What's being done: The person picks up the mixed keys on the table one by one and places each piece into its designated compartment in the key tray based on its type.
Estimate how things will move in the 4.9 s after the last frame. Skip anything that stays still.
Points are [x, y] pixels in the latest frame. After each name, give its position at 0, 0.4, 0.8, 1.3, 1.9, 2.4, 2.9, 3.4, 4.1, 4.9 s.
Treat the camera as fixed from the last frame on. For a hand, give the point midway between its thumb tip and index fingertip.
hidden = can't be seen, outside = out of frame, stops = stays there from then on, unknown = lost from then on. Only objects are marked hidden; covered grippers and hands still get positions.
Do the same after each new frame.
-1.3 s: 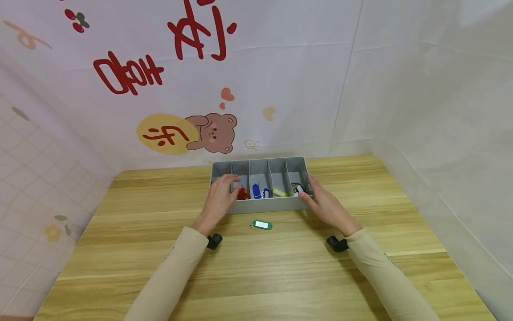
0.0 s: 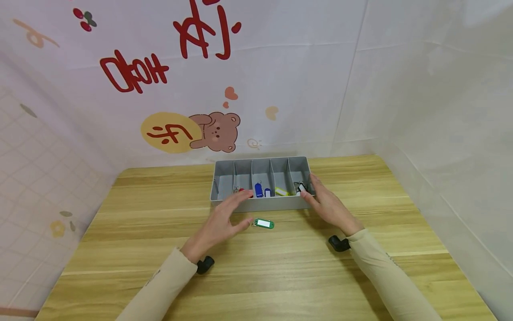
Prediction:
key with green tag: [263, 224] [263, 224] [263, 224] [263, 224] [264, 228] [265, 228] [265, 228] [264, 231] [246, 231] [232, 215]
left hand: [253, 208] [260, 220] [263, 226] [260, 227] [257, 232] [258, 231] [257, 230] [255, 230] [247, 227] [231, 209]

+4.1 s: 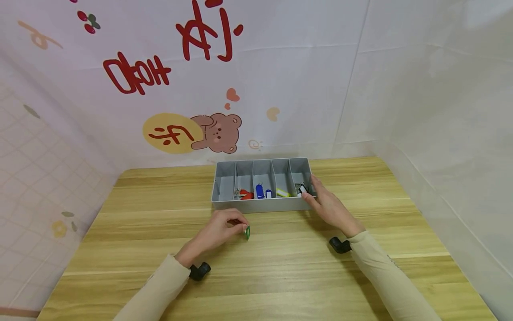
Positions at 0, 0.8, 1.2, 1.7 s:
key with green tag: [248, 232] [234, 216] [225, 201] [225, 190]
left hand: [248, 228] [232, 210] [223, 195] [224, 183]

